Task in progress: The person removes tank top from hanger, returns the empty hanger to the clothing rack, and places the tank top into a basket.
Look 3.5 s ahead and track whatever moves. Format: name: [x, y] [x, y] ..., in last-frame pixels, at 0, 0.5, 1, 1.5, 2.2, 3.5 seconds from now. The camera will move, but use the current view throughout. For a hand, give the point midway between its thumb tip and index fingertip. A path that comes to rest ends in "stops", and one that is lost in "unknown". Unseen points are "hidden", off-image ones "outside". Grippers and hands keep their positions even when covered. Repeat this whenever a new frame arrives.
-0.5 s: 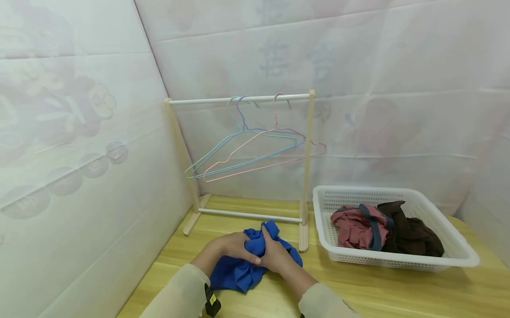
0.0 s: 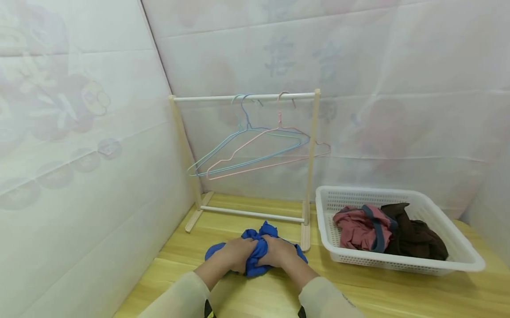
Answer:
blue tank top: [257, 251] [260, 258] [268, 244] [280, 233] [272, 227] [329, 207]
left hand: [257, 262] [259, 263] [271, 240] [277, 221] [276, 214] [342, 207]
right hand: [260, 254] [262, 264] [275, 244] [290, 224] [277, 231] [329, 212]

